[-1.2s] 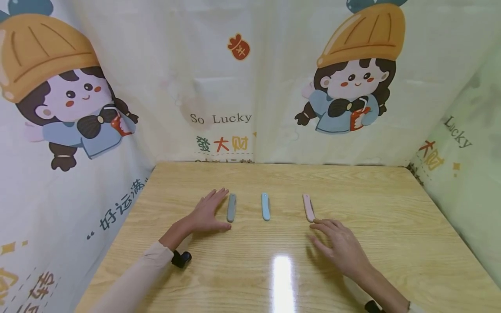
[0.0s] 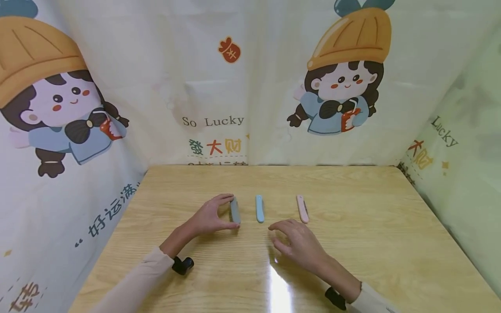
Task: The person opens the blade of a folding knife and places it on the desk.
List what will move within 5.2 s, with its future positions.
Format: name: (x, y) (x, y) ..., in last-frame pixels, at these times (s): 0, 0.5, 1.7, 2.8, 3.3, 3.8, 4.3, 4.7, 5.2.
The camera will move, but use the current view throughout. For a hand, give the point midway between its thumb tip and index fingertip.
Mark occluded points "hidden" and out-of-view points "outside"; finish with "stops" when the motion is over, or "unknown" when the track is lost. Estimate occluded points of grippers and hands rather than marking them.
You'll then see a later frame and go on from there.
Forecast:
gray-green folding knife: (235, 210) (250, 227) (261, 241) (261, 251) (262, 253) (265, 255) (267, 262) (269, 262) (271, 257)
left hand: (236, 213) (250, 228) (261, 235) (260, 242) (260, 245) (264, 252) (263, 262) (258, 258) (256, 259)
right hand: (272, 236) (262, 235) (265, 243) (269, 248) (267, 247) (272, 246) (271, 248) (276, 248) (279, 241)

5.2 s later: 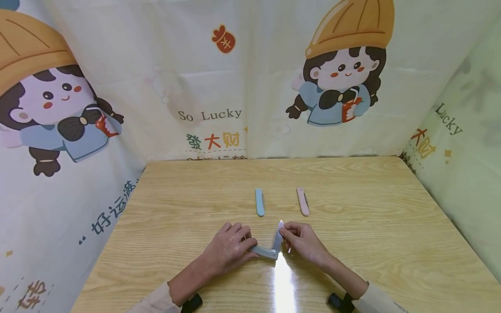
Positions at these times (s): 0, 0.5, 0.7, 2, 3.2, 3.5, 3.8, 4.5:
gray-green folding knife: (271, 252) (264, 246) (264, 242) (237, 199) (233, 195) stops
left hand: (256, 254) (250, 252) (250, 251) (237, 209) (231, 198) (237, 193) (259, 198) (267, 206)
right hand: (279, 236) (281, 233) (282, 233) (280, 229) (274, 245) (275, 246) (275, 246) (277, 238)

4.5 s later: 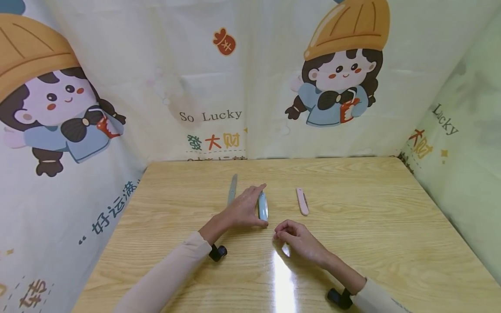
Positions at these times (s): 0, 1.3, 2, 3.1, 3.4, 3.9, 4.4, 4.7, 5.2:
light blue folding knife: (263, 207) (274, 225) (274, 232) (272, 235) (275, 239) (274, 246) (271, 242) (275, 240) (278, 247)
left hand: (267, 205) (278, 228) (278, 236) (274, 237) (274, 231) (275, 232) (268, 228) (277, 236) (277, 250)

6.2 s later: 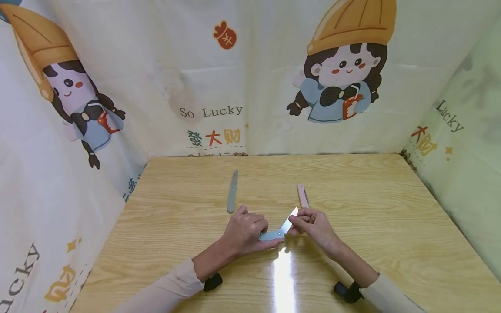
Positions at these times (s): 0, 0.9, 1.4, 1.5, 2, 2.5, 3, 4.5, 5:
light blue folding knife: (279, 234) (279, 226) (278, 221) (272, 219) (260, 197) (262, 197) (264, 193) stops
pink folding knife: (303, 197) (303, 197) (303, 197) (303, 197) (303, 197) (303, 197) (303, 197) (302, 198) (293, 203)
left hand: (270, 242) (268, 238) (263, 230) (262, 227) (260, 208) (262, 198) (264, 195) (277, 212) (285, 206)
right hand: (292, 223) (294, 220) (294, 218) (295, 217) (293, 225) (286, 233) (288, 232) (301, 198) (293, 203)

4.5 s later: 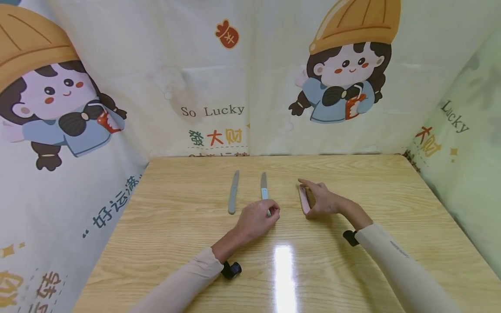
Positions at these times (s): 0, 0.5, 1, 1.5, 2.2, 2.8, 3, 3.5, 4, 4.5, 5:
pink folding knife: (304, 199) (295, 204) (285, 209) (286, 210) (286, 214) (283, 211) (281, 210) (283, 211) (288, 208) (288, 218) (293, 228)
left hand: (279, 213) (287, 207) (288, 212) (287, 207) (286, 211) (282, 210) (278, 206) (279, 206) (286, 214) (287, 215) (291, 220)
right hand: (303, 199) (295, 204) (286, 207) (291, 220) (297, 223) (301, 220) (300, 220) (301, 221) (302, 216) (305, 208) (303, 214)

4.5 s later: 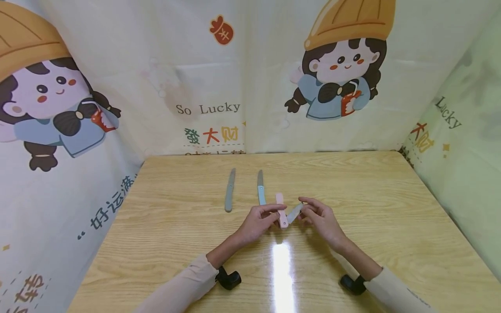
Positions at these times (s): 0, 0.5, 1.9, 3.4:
pink folding knife: (284, 216) (289, 225) (297, 226) (288, 201)
left hand: (283, 213) (287, 217) (283, 229) (284, 229)
right hand: (301, 205) (299, 211) (308, 209) (288, 201)

